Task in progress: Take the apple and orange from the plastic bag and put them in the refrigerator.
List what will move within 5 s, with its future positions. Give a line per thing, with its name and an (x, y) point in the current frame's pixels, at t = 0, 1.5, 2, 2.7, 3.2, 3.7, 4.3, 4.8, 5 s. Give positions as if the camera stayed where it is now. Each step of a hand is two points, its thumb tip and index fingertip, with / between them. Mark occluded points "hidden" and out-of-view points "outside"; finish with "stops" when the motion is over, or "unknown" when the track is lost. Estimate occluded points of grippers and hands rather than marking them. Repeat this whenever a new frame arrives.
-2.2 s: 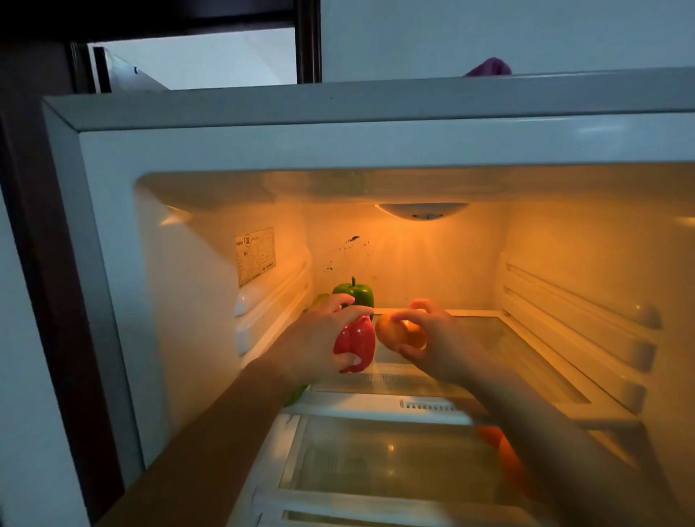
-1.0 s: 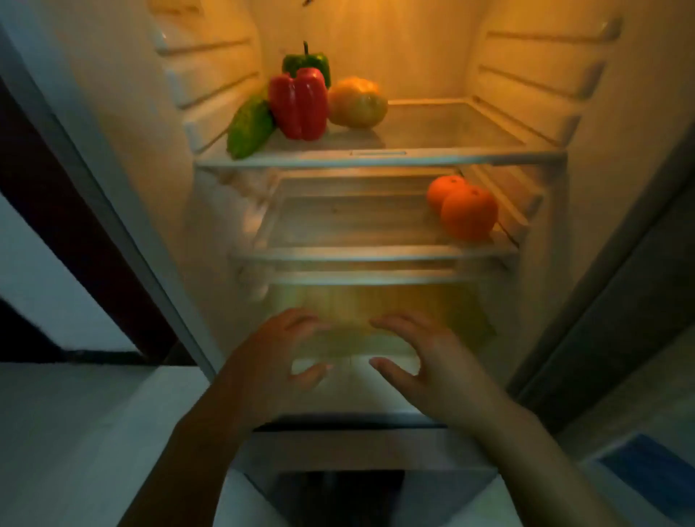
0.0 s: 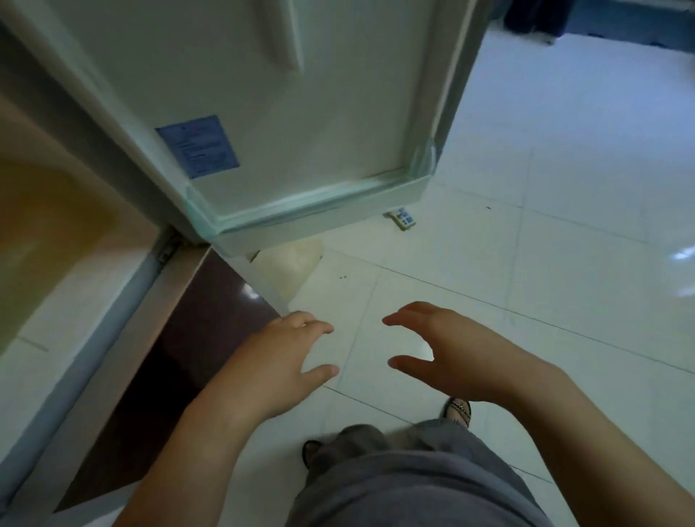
left hand: (345, 361)/(342, 315) (500, 23)/(480, 17) outside (260, 32)/(247, 40) (214, 97)/(202, 112) (202, 125)/(203, 150) (217, 188)/(207, 197) (235, 198)/(218, 207) (239, 197)/(223, 204)
right hand: (383, 355)/(374, 309) (500, 28)/(480, 24) outside (275, 16)/(257, 22) (207, 80)/(193, 96) (195, 121)/(187, 138) (215, 180)/(202, 191) (226, 185)/(209, 198) (224, 186)/(207, 198)

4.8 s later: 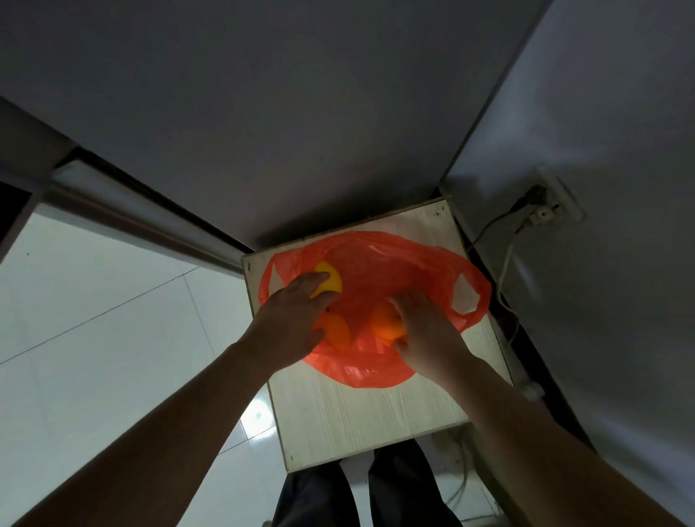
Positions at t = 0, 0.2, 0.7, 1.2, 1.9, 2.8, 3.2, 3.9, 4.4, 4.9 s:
orange: (389, 321) (388, 317) (405, 308) (400, 313) outside hidden hidden hidden hidden hidden
left hand: (326, 329)/(337, 288) (319, 337)/(332, 299) (334, 295)/(338, 253) (344, 300)/(332, 239) unknown
right hand: (391, 337)/(384, 288) (387, 331)/(383, 285) (396, 328)/(407, 276) (387, 333)/(401, 277) outside unknown

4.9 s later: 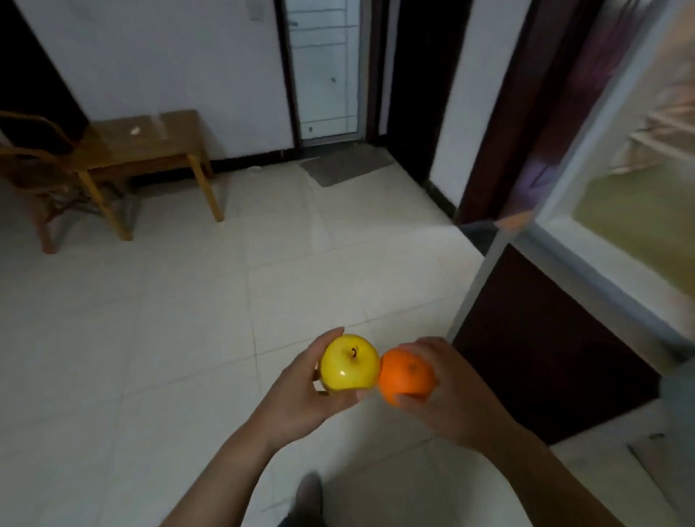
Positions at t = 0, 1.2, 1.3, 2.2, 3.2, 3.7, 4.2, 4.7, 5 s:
yellow apple: (350, 365) outside outside outside outside outside outside outside outside
orange: (406, 376) outside outside outside outside outside outside outside outside
left hand: (366, 390)/(348, 327) outside outside outside outside outside outside outside outside
right hand: (394, 401)/(396, 345) outside outside outside outside outside outside outside outside

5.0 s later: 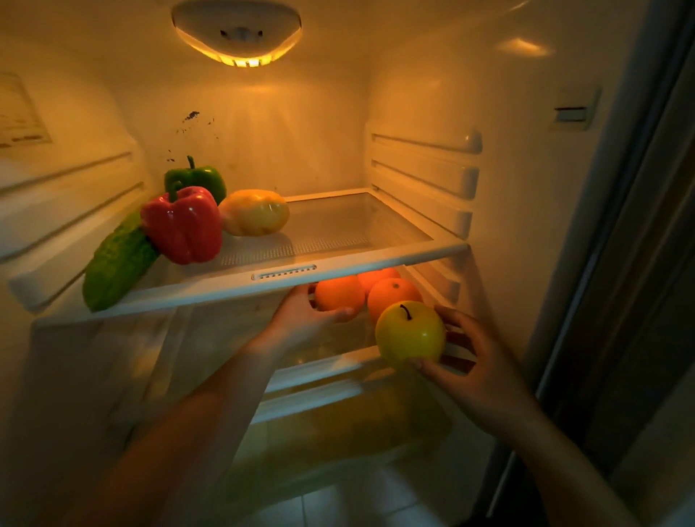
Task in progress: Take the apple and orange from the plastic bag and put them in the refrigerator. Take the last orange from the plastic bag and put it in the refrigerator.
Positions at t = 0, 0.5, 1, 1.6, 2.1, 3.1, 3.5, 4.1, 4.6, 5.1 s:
yellow apple: (410, 335) (403, 351) (391, 350) (347, 334) (349, 317) (347, 317) (347, 317) hidden hidden hidden
left hand: (353, 313)/(329, 283) (346, 311)/(325, 280) (331, 323)/(312, 289) (348, 357)/(331, 308) (351, 333)/(331, 294) (319, 443)/(315, 385) outside unknown
right hand: (409, 364)/(431, 313) (402, 383)/(420, 323) (390, 377)/(409, 318) (358, 365)/(376, 313) (381, 362)/(398, 318) (345, 437)/(352, 392) outside unknown

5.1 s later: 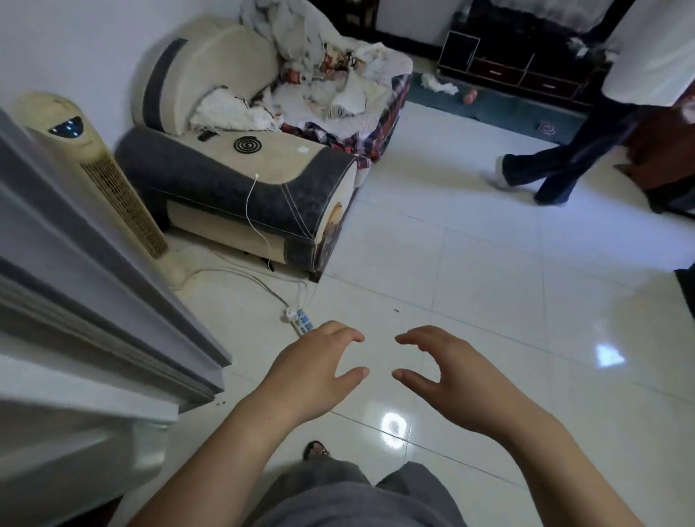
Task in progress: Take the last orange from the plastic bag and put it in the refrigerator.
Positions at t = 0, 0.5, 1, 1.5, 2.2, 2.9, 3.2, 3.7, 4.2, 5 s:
red plastic bag: hidden outside outside outside outside (9, 376) (5, 384) (10, 383) (19, 382) (20, 379)
left hand: (372, 362)/(369, 328) (310, 249)/(296, 236) (256, 159)/(239, 153) (100, 179)/(88, 185) outside (48, 355)/(32, 372) (40, 347)/(23, 363) (41, 341)/(27, 358) (48, 346)/(31, 363) (19, 380)/outside
right hand: (391, 368)/(389, 331) (322, 227)/(312, 215) (271, 158)/(258, 155) (124, 155)/(112, 152) outside outside outside outside (19, 361)/(4, 375) (21, 356)/outside

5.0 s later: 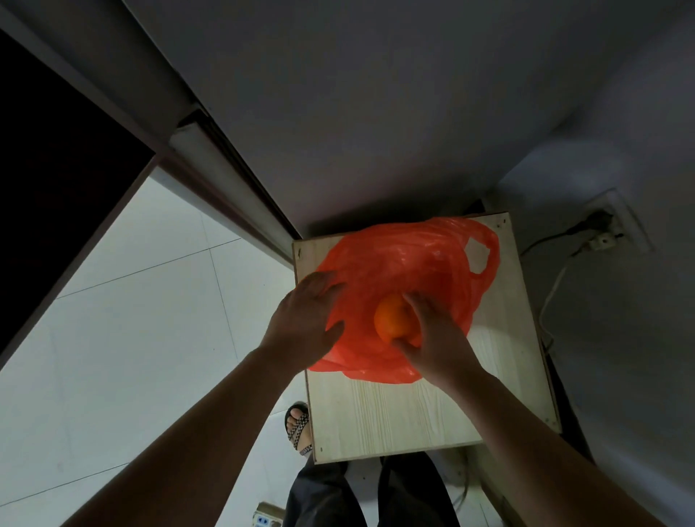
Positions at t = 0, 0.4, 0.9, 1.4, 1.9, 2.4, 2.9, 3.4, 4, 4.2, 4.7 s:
orange: (397, 319) (425, 341) (400, 508) hidden hidden hidden hidden hidden hidden hidden hidden
red plastic bag: (396, 296) (395, 324) (396, 283) (396, 283) (396, 283) (396, 283) hidden hidden hidden hidden hidden
left hand: (344, 320)/(345, 279) (343, 360)/(342, 316) outside/(231, 440) unknown
right hand: (389, 336)/(403, 284) (413, 367)/(432, 308) outside/(427, 475) unknown

